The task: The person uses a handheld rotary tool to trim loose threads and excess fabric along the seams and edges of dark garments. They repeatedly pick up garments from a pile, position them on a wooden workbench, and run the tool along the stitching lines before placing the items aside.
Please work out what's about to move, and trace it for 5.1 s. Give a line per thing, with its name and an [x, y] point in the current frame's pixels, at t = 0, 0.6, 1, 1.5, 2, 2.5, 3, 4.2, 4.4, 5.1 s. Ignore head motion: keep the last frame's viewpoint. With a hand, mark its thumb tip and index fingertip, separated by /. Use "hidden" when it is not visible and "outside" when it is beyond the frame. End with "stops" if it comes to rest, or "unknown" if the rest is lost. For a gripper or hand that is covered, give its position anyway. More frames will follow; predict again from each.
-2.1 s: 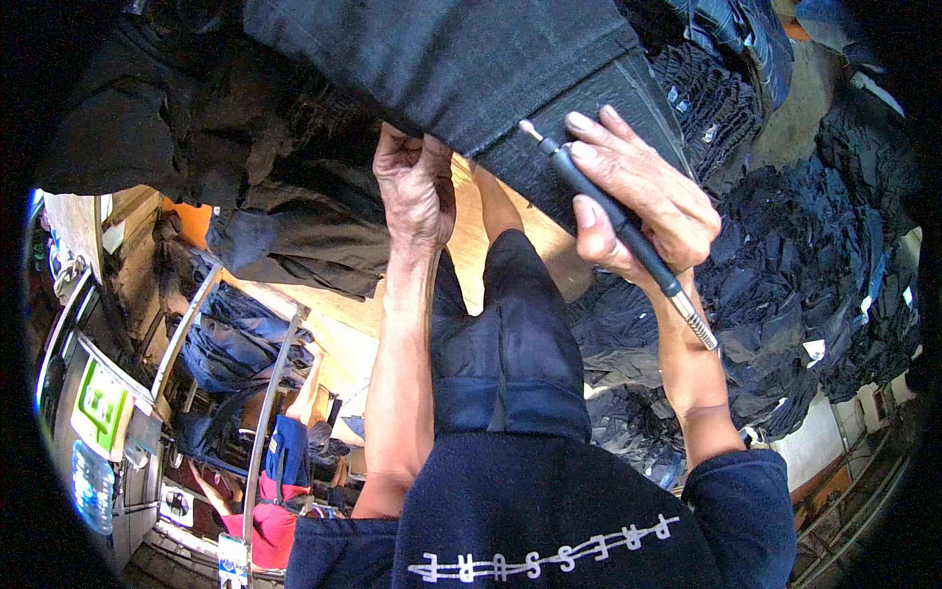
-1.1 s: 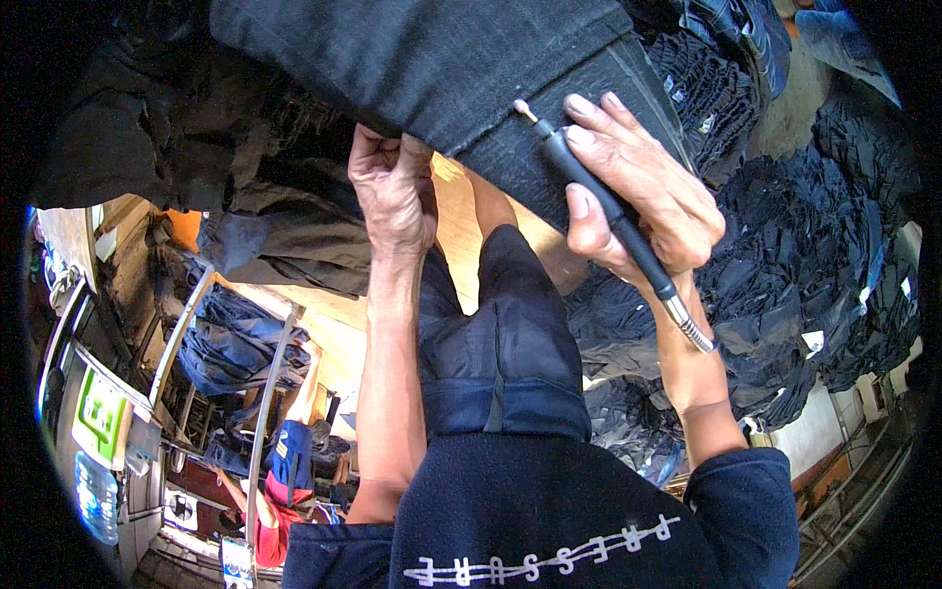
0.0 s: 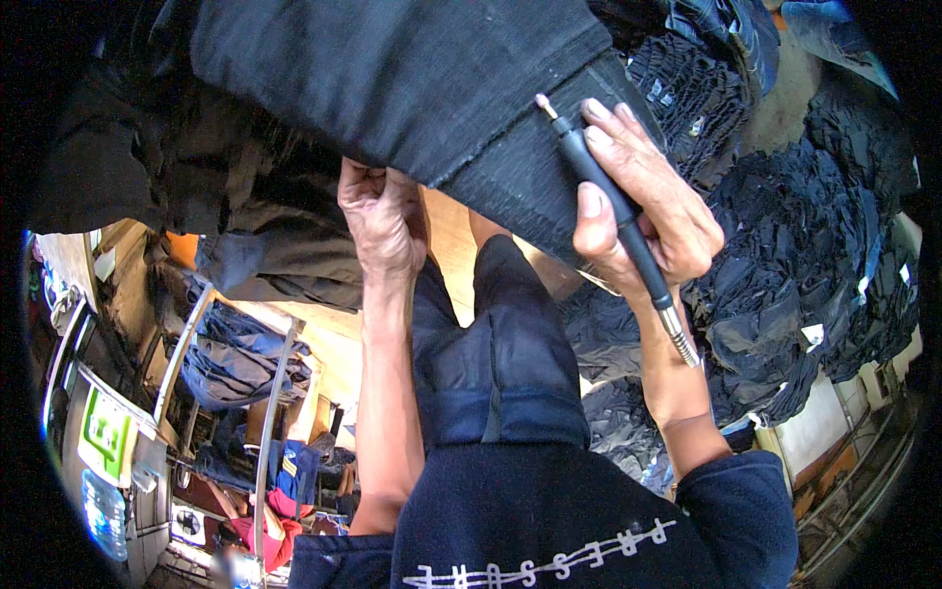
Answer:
black handheld rotary tool: [614, 211] [627, 203] [632, 200] [651, 193] [726, 228] [706, 262] [685, 307] [665, 382] [665, 397] [650, 379]
black denim shorts: [397, 77] [397, 65] [397, 60] [395, 63] [337, 9] [428, 37] [509, 121] [273, 477] [251, 525] [288, 276]
left hand: [394, 180]/[376, 144] [399, 173]/[375, 138] [397, 173]/[380, 139] [406, 163]/[373, 127] [397, 167]/[383, 151] unknown
right hand: [587, 171]/[596, 129] [600, 164]/[616, 113] [607, 159]/[623, 109] [632, 152]/[661, 104] [739, 133]/[699, 96] [710, 196]/[722, 194] [710, 281]/[716, 279] [650, 344]/[657, 329] [653, 364]/[658, 347] [669, 346]/[665, 326]

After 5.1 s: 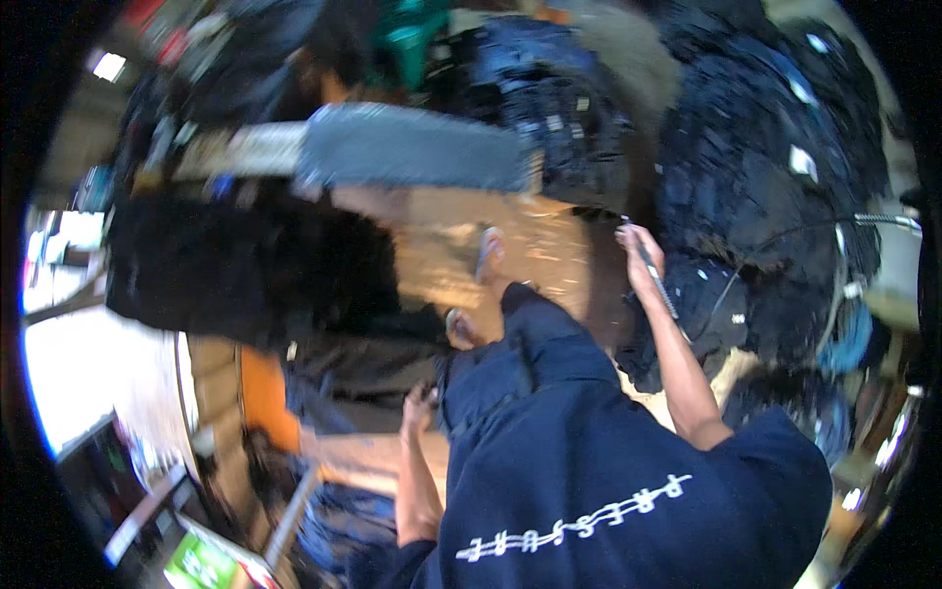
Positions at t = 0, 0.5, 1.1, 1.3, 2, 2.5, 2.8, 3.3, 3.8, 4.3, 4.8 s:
black handheld rotary tool: [649, 265] [592, 170] [618, 194] [564, 212] [460, 143] [511, 64] [553, 47] [523, 33] [484, 9] [485, 127] [451, 108]
black denim shorts with logo patch: [606, 155] [598, 125] [619, 120] [587, 136] [387, 126] [392, 134] [415, 137] [423, 147] [416, 145] [395, 141] [387, 141]
left hand: [425, 386]/[418, 377] [386, 284]/[382, 270] [558, 139]/[572, 115] [513, 139]/[534, 129] [347, 173]/[323, 134] [369, 161]/[358, 128] [369, 153]/[353, 134] [359, 160]/[349, 147] [356, 154]/[348, 129] [336, 155]/[333, 140] [332, 150]/[320, 134]
right hand: [627, 227]/[623, 226] [572, 149]/[591, 144] [608, 173]/[619, 165] [547, 198]/[556, 186] [424, 153]/[435, 123] [517, 70]/[498, 76] [557, 40]/[530, 43] [510, 25]/[515, 13] [465, 15]/outside [459, 99]/[455, 103] [437, 110]/[442, 97]

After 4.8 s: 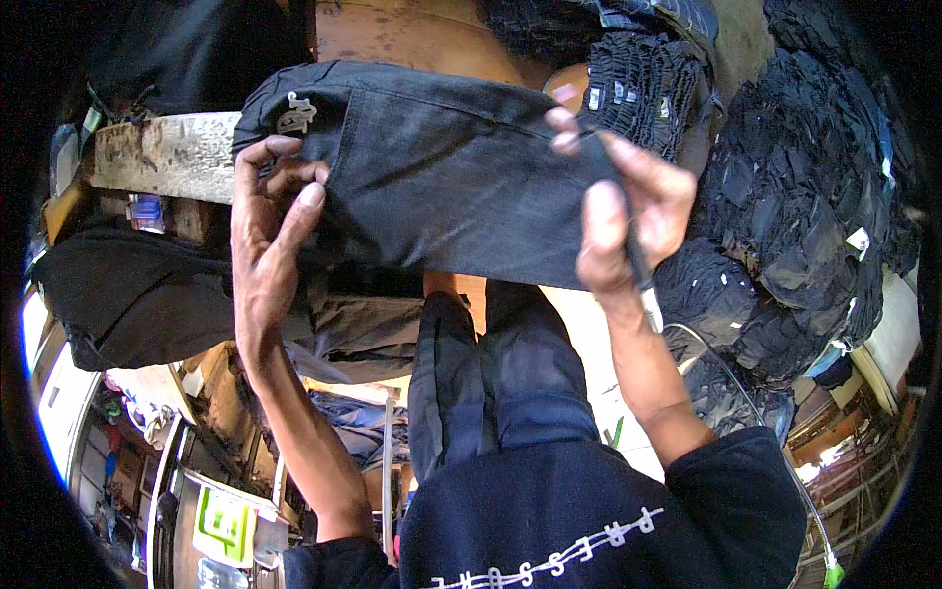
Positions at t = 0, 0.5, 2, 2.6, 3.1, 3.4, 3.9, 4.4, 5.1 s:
black handheld rotary tool: [618, 206] [429, 243] [414, 241] [421, 227] [422, 221] [428, 217] [430, 213] [440, 207] [449, 195]
black denim shorts with logo patch: [442, 177] [416, 156] [376, 162] [384, 155] [377, 159] [383, 154] stops
left hand: [322, 192]/[292, 142] [326, 224]/[290, 138] [336, 213]/[277, 132] [336, 211]/[270, 135] [334, 213]/[263, 132] [334, 213]/[263, 133] [334, 215]/[261, 137] [331, 216]/[263, 139] [324, 223]/[272, 144]
right hand: [588, 194]/[601, 150] [400, 230]/[392, 199] [389, 222]/[376, 189] [397, 214]/[388, 182] [404, 209]/[387, 178] [405, 205]/[391, 174] [405, 201]/[397, 169] [411, 194]/[403, 158] [418, 177]/[413, 146]

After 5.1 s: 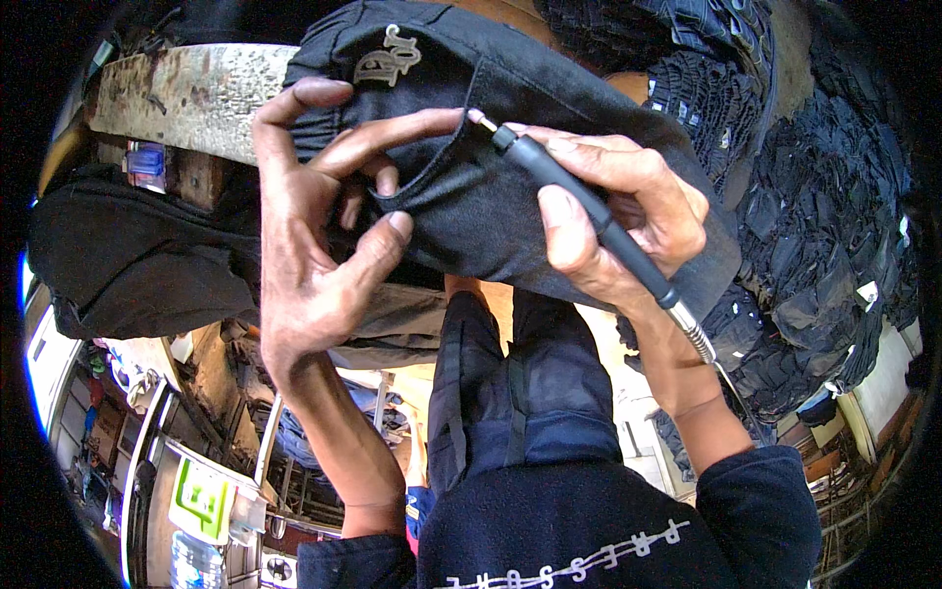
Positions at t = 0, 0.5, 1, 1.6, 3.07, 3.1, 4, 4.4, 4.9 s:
black handheld rotary tool: [589, 215] [594, 211] [601, 205] [720, 229] [602, 204] [596, 198] [600, 191] [614, 191] [615, 182]
black denim shorts with logo patch: [508, 147] [499, 150] [503, 156] [561, 187] [470, 153] [468, 153] stops
left hand: [410, 216]/[341, 93] [407, 227]/[407, 105] [417, 222]/[398, 90] [448, 159]/[326, 136] [412, 51]/outside [417, 53]/outside [393, 47]/[295, 2] [418, 28]/outside unknown
right hand: [546, 181]/[558, 144] [544, 177]/[566, 140] [545, 161]/[565, 131] [656, 159]/[699, 141] [546, 176]/[549, 134] [541, 173]/[542, 128] [553, 156]/[544, 116] [572, 158]/[563, 119] [570, 147]/[560, 109]

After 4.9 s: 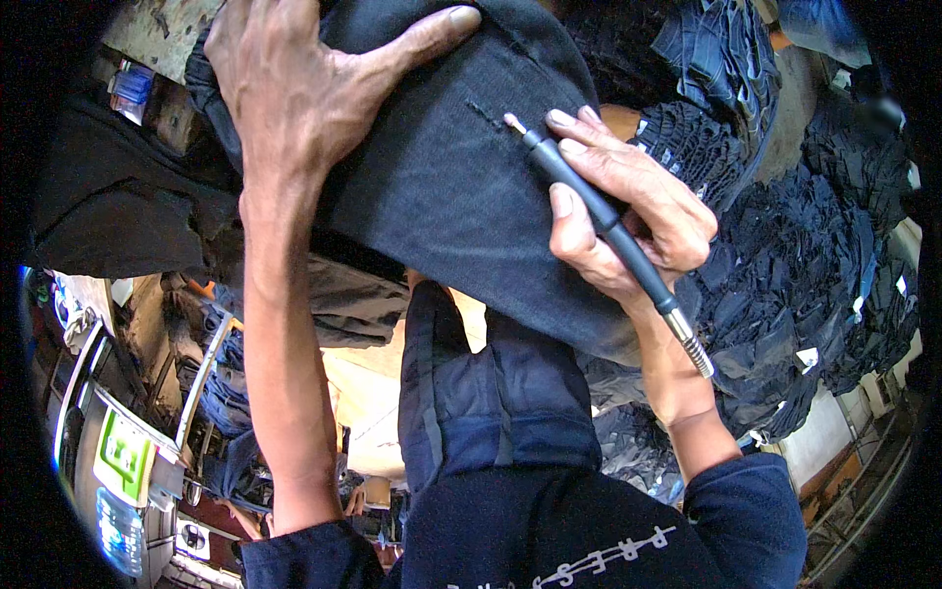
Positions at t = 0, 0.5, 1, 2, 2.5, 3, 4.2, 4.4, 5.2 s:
black handheld rotary tool: [603, 225] [625, 216] [679, 311] [681, 232] [675, 254] [640, 360] [603, 364] [609, 362] [612, 360]
black denim shorts with logo patch: [456, 160] [457, 164] [485, 159] [481, 196] [471, 198] [489, 209] [495, 226] stops
right hand: [568, 181]/[571, 143] [586, 166]/[610, 123] [632, 254]/[678, 238] [605, 191]/[659, 144] [589, 227]/[659, 181] [616, 324]/[642, 289] [579, 336]/[585, 322] [585, 335]/[592, 318] [588, 332]/[596, 315]

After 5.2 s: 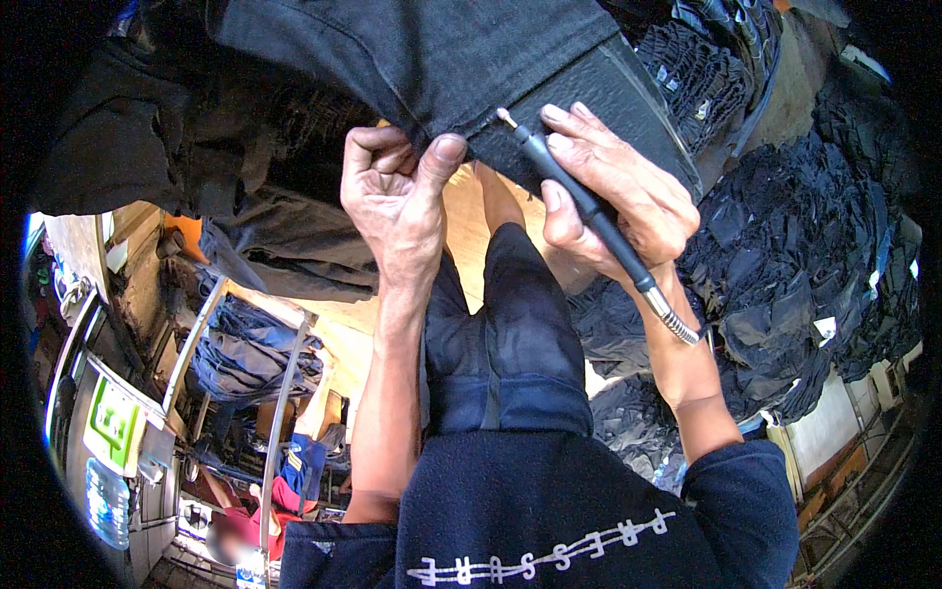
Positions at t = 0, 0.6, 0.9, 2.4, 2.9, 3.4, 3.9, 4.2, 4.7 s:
black handheld rotary tool: [592, 214] [646, 180] [612, 203] [602, 198] [624, 185] [618, 189] [625, 182] [631, 177] [641, 170]
left hand: [459, 140]/[403, 143] [441, 143]/[411, 136] [438, 138]/[419, 116] [440, 142]/[414, 110] [438, 132]/[425, 107] [437, 131]/[422, 106] [435, 134]/[419, 113] [432, 144]/[416, 118] [436, 143]/[420, 116]
right hand: [552, 173]/[557, 139] [609, 132]/[624, 97] [569, 166]/[577, 132] [568, 160]/[577, 126] [592, 148]/[599, 113] [577, 153]/[583, 118] [588, 144]/[601, 110] [596, 139]/[611, 102] [608, 129]/[626, 91]

